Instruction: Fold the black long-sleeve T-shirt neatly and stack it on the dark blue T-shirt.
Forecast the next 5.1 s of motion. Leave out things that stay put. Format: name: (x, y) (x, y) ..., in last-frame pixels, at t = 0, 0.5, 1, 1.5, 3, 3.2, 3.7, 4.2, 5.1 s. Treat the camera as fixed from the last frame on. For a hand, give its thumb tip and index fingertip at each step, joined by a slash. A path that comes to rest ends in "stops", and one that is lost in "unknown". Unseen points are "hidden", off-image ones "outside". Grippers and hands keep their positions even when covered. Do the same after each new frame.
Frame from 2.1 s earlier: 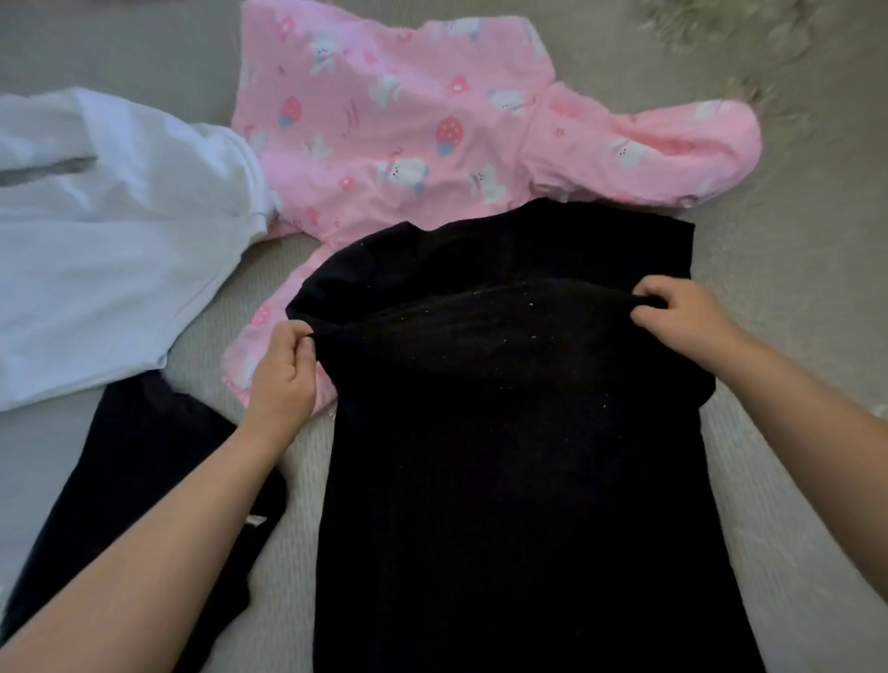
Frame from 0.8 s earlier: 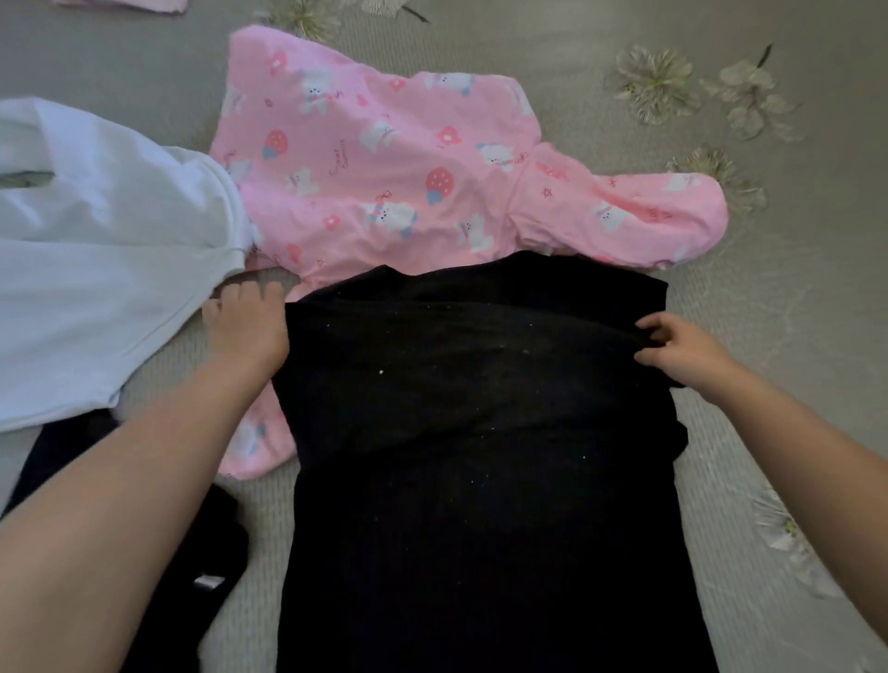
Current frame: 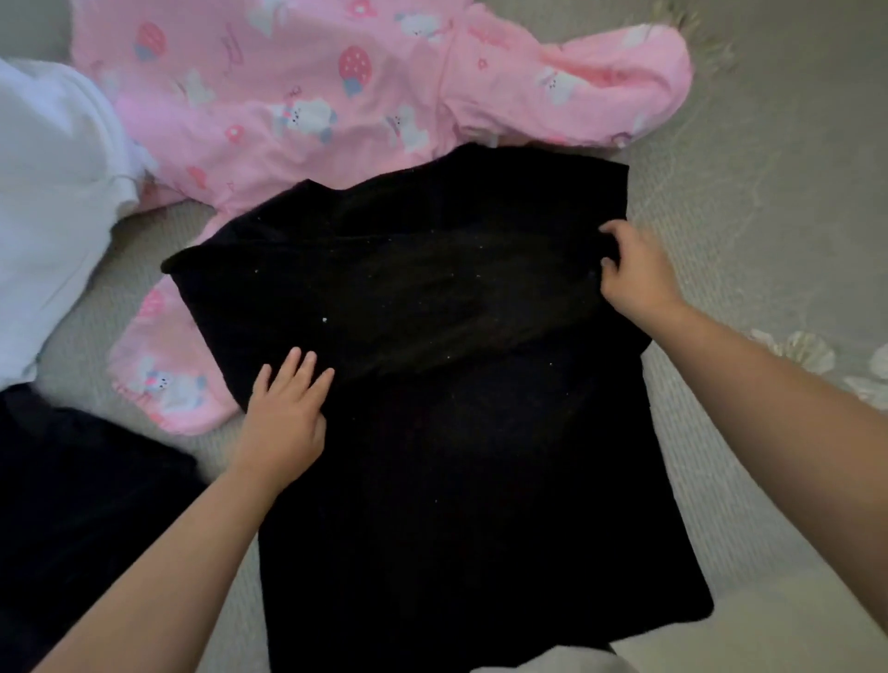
black long-sleeve T-shirt: (458, 409) (450, 411) (453, 443) (479, 530) (472, 539) (472, 576) outside (476, 516) (440, 415)
left hand: (305, 409)/(317, 372) (401, 479)/(377, 423) (480, 664)/(421, 609) outside/(477, 647) outside outside outside (180, 530)/(199, 512) (270, 398)/(258, 377)
right hand: (609, 257)/(607, 223) (543, 384)/(536, 339) (643, 527)/(658, 470) (729, 639)/(735, 583) (728, 655)/(676, 606) outside/(678, 658) outside (724, 367)/(707, 354) (489, 360)/(474, 337)

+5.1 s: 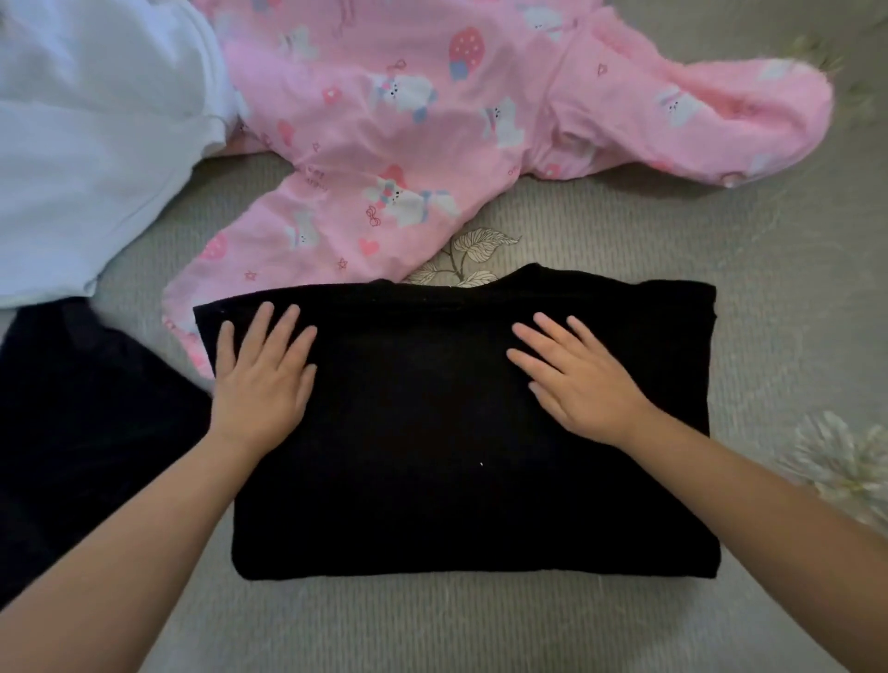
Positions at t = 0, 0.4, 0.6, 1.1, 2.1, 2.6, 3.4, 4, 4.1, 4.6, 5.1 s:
black long-sleeve T-shirt: (472, 423) (472, 422) (474, 412) (479, 439) (610, 537) (581, 570) (409, 524) (415, 521) (417, 518) (422, 541) outside
left hand: (308, 367)/(299, 342) (322, 382)/(299, 335) (369, 552)/(324, 500) (300, 598)/(332, 518) (676, 454)/(743, 411) (641, 431)/(658, 437) (217, 530)/(277, 509) (286, 528)/(344, 508) (299, 523)/(357, 501) (326, 515)/(387, 504) outside
right hand: (533, 379)/(523, 352) (568, 337)/(577, 295) (533, 552)/(535, 481) (602, 550)/(566, 490) (727, 538)/(740, 544) (718, 624)/(731, 609) outside (293, 613)/(370, 595) (319, 617)/(385, 614) (395, 664)/(437, 604) outside

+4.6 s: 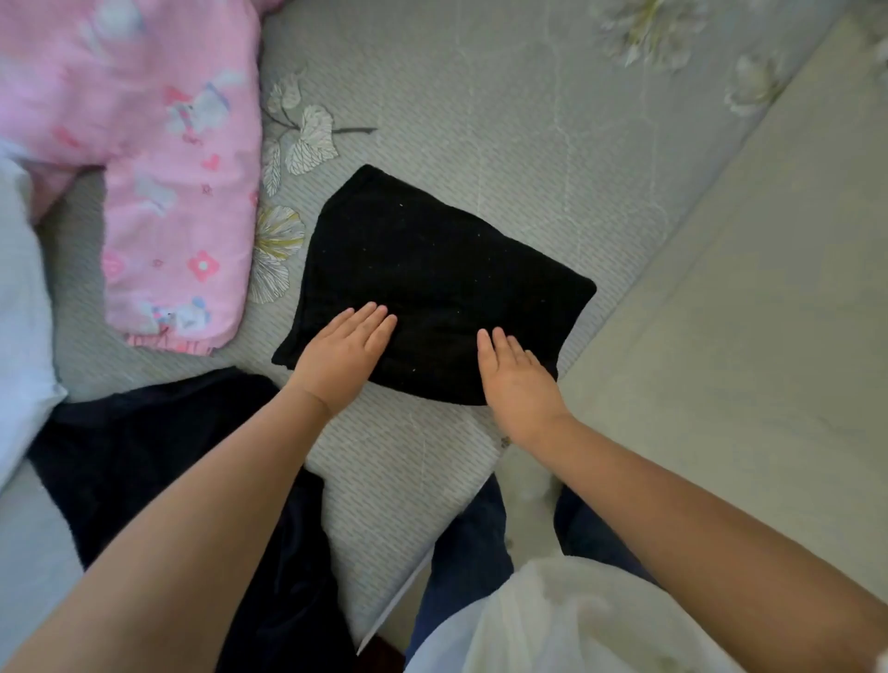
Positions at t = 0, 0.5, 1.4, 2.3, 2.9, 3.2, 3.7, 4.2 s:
black long-sleeve T-shirt: (437, 291) (877, 33) hidden hidden hidden hidden outside outside
left hand: (366, 339)/(395, 295) outside unknown
right hand: (498, 377)/(484, 317) outside unknown

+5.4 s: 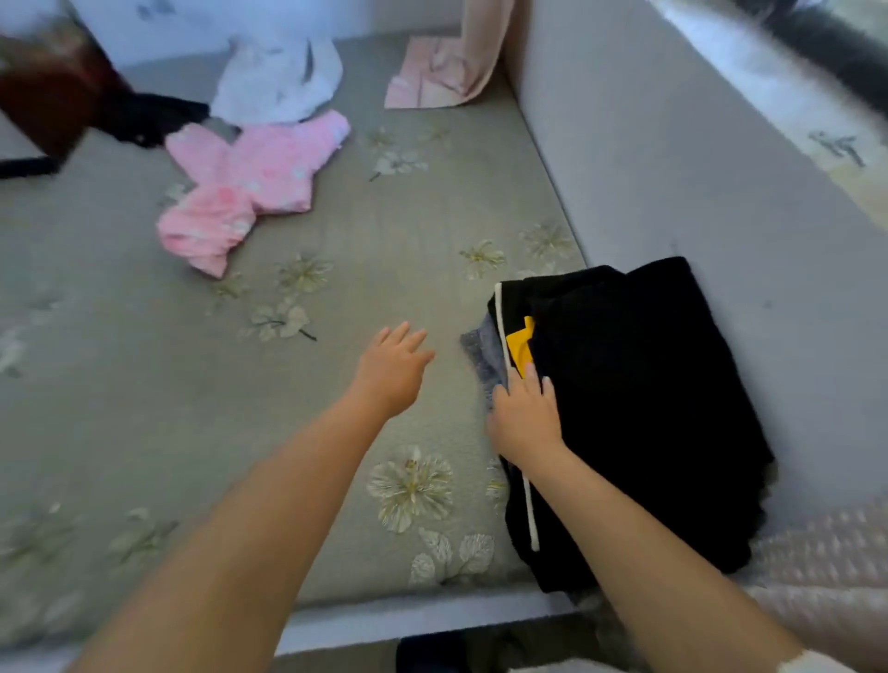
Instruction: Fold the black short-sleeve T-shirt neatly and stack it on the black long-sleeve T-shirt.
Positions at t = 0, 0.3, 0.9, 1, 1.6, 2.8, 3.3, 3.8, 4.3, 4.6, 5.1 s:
left hand: (424, 359)/(435, 338) (97, 457)/(95, 414) outside outside outside outside outside outside (48, 56)/(64, 51) (106, 75)/(125, 76) (137, 90)/(141, 96)
right hand: (487, 404)/(496, 380) (180, 417)/(179, 372) outside outside outside outside outside outside (75, 82)/(94, 86) (113, 96)/(130, 103) (133, 116)/(143, 124)

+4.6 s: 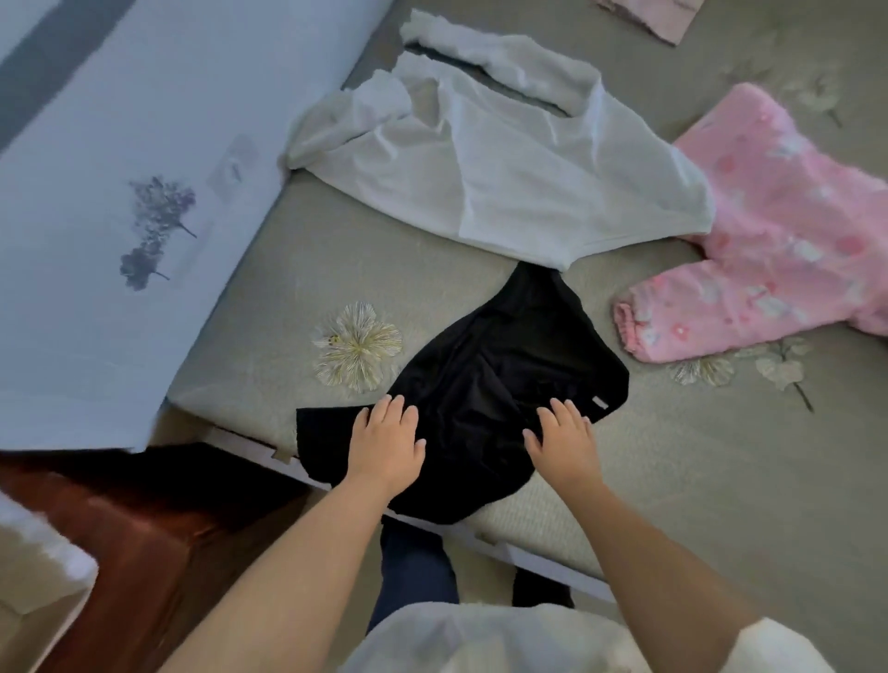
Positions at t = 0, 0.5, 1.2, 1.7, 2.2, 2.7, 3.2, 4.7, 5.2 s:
black short-sleeve printed T-shirt: (479, 395) (481, 392) (513, 408) (496, 404) (490, 393) (488, 396) (562, 313) outside (587, 508)
left hand: (423, 430)/(412, 395) (392, 396)/(390, 399) (502, 425)/(506, 405) (586, 504)/(580, 494) (473, 364)/(467, 333) (468, 354)/(469, 354) (576, 164)/(576, 159) unknown
right hand: (526, 427)/(539, 401) (509, 419)/(500, 413) (616, 518)/(606, 520) (684, 506)/(670, 499) (613, 388)/(610, 361) (614, 363)/(598, 357) (752, 176)/(727, 166) unknown

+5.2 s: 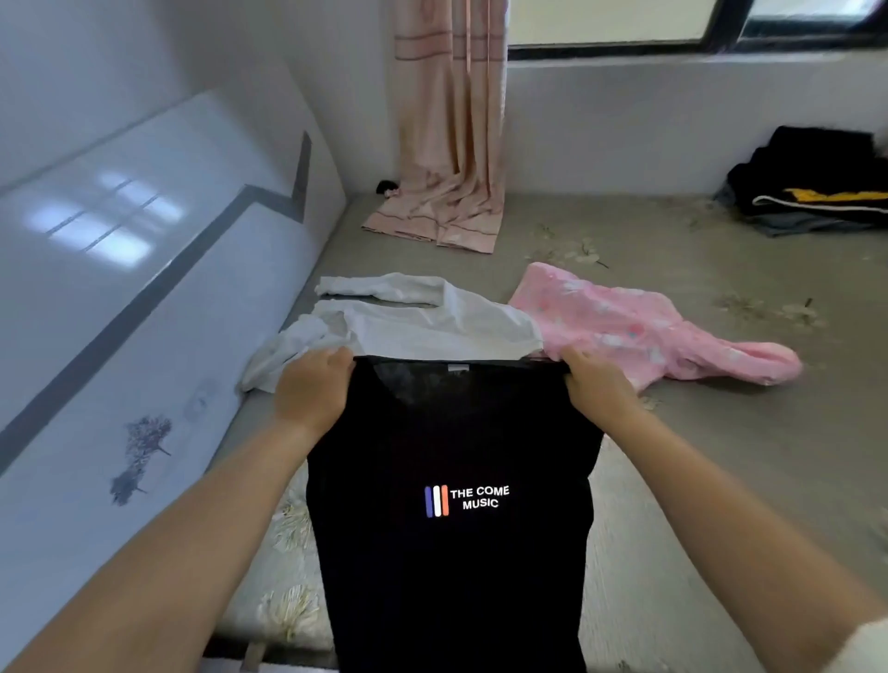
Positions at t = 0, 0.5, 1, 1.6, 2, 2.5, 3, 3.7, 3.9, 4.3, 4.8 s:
black short-sleeve printed T-shirt: (455, 534) (453, 496) (431, 442) (426, 461) (420, 455) (424, 451) (434, 469) (433, 469) (433, 465) (427, 473) (424, 478)
left hand: (345, 354)/(338, 370) (355, 433)/(356, 432) (350, 352)/(337, 343) (317, 410)/(309, 390) (293, 410)/(289, 410) (312, 401)/(312, 404) (434, 452)/(425, 432) (435, 454)/(419, 448) (434, 442)/(419, 451) (433, 469)/(420, 447) (434, 455)/(420, 452)
right hand: (575, 368)/(567, 362) (521, 371)/(522, 376) (481, 331)/(484, 323) (384, 416)/(386, 407) (386, 418)/(388, 409) (388, 416)/(383, 400) (538, 418)/(550, 426) (574, 375)/(574, 379) (567, 373)/(570, 377) (487, 415)/(489, 410) (501, 377)/(494, 374)

